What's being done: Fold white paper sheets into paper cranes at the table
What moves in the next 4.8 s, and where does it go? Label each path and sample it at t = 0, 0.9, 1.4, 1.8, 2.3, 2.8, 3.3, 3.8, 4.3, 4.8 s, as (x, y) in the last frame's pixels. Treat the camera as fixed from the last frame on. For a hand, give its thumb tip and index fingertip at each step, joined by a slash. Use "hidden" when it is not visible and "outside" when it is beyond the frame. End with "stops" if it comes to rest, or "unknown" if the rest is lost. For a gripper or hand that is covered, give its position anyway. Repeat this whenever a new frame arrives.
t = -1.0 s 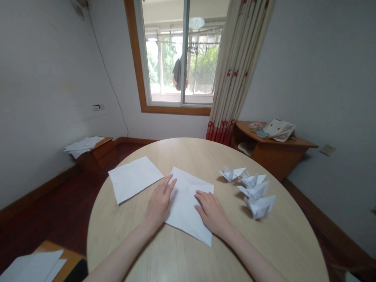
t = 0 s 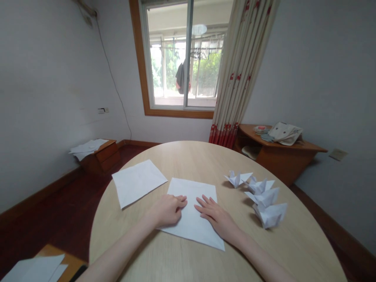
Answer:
creased square of white paper: (192, 208) (196, 208) (196, 208) (196, 206) (194, 207) (194, 208) (194, 219) (195, 221) (194, 221) (195, 218)
left hand: (179, 211)/(191, 206) (176, 197)/(176, 184) (174, 200)/(176, 178) (173, 199)/(168, 171) (169, 184)/(168, 172) (155, 180)/(175, 179) (156, 180)/(183, 188) (178, 198)/(190, 200) (188, 226)/(197, 208) (192, 224)/(196, 204)
right hand: (201, 213)/(192, 206) (214, 202)/(215, 186) (217, 204)/(217, 183) (219, 202)/(224, 179) (220, 199)/(230, 178) (233, 200)/(232, 182) (243, 206)/(227, 193) (232, 205)/(214, 205) (203, 223)/(196, 211) (201, 221)/(194, 207)

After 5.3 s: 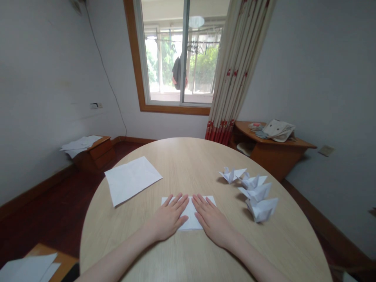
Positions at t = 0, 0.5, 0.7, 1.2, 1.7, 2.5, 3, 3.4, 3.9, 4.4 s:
creased square of white paper: (190, 211) (190, 211) (191, 212) (190, 211) (191, 212) (190, 212) (190, 211) (190, 211) (188, 211) (184, 204)
left hand: (188, 217)/(192, 200) (188, 217)/(189, 200) (189, 221)/(189, 200) (189, 237)/(190, 200) (185, 233)/(190, 203) (187, 228)/(186, 218) unknown
right hand: (195, 214)/(189, 200) (195, 214)/(192, 198) (195, 214)/(195, 195) (194, 215)/(196, 195) (195, 219)/(195, 196) (196, 232)/(191, 202) (197, 228)/(192, 202) (199, 221)/(192, 202) (212, 204)/(202, 191) (209, 213)/(192, 202)

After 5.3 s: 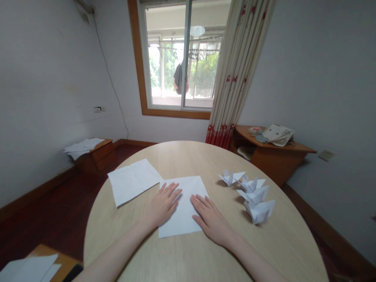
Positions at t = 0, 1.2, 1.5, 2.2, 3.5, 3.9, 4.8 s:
left hand: (176, 201)/(182, 191) (181, 208)/(185, 200) (179, 206)/(183, 202) (179, 202)/(183, 201) (169, 195)/(170, 182) (169, 198)/(164, 172) (166, 188)/(169, 188)
right hand: (194, 216)/(188, 199) (208, 214)/(192, 214) (205, 211)/(194, 210) (208, 209)/(196, 206) (210, 200)/(210, 185) (213, 200)/(213, 181) (216, 197)/(214, 184)

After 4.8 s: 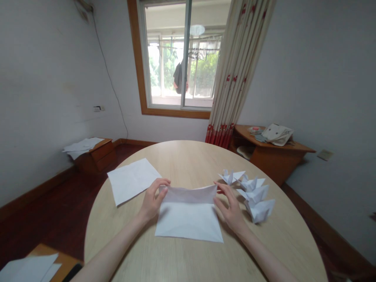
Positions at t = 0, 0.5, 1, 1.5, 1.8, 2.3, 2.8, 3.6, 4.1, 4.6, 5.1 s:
creased square of white paper: (189, 207) (189, 216) (191, 219) (190, 217) (190, 215) (190, 213) (190, 214) (189, 214) (189, 213) (191, 211) (191, 218)
left hand: (166, 187)/(169, 188) (160, 192)/(172, 207) (175, 202)/(182, 215) (186, 214)/(183, 220) (184, 212)/(188, 204) (186, 215)/(190, 201) (187, 214)/(188, 200) (184, 238)/(187, 198) (183, 225)/(190, 209) (180, 210)/(186, 208) (177, 207)/(186, 200)
right hand: (216, 196)/(214, 183) (229, 197)/(214, 197) (208, 205)/(202, 210) (197, 221)/(190, 206) (196, 218)/(188, 204) (194, 220)/(189, 202) (193, 219)/(193, 201) (196, 223)/(191, 202) (197, 239)/(192, 204) (206, 218)/(195, 207) (216, 209)/(204, 198)

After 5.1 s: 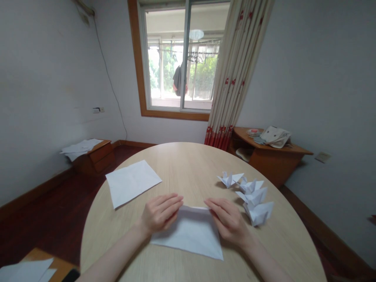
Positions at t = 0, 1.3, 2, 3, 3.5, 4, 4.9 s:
creased square of white paper: (190, 221) (188, 216) (191, 212) (193, 209) (193, 207) (192, 205) (190, 202)
left hand: (175, 210)/(185, 203) (175, 203)/(183, 195) (178, 216)/(186, 216) (184, 248)/(181, 233) (184, 239)/(182, 235) (181, 228)/(179, 230) (182, 216)/(180, 221)
right hand: (214, 212)/(203, 201) (192, 223)/(184, 210) (196, 219)/(189, 206) (200, 226)/(188, 222) (207, 264)/(189, 228) (211, 238)/(192, 226) (207, 205)/(209, 188)

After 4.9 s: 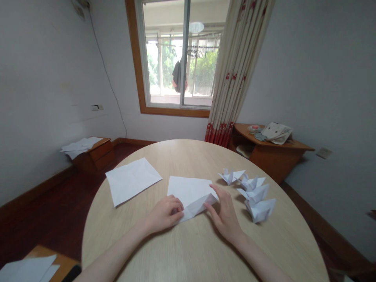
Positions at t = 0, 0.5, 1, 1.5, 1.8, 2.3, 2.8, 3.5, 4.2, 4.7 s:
creased square of white paper: (191, 199) (190, 200) (189, 201) (188, 202) (186, 204) (184, 205) (184, 205) (181, 203) stops
left hand: (183, 213)/(181, 218) (183, 212)/(183, 216) (184, 219)/(186, 210) (187, 228)/(190, 212) (190, 235)/(193, 217) (192, 240)/(197, 219) (190, 240)/(196, 215) (191, 239)/(194, 212) (188, 223)/(194, 213) (187, 223)/(194, 213)
right hand: (208, 203)/(210, 185) (207, 212)/(191, 206) (197, 212)/(192, 206) (197, 213)/(191, 205) (200, 212)/(191, 205) (201, 207)/(196, 190) (201, 206)/(198, 189) (202, 205)/(198, 189) (201, 206)/(205, 212) (200, 211)/(203, 218)

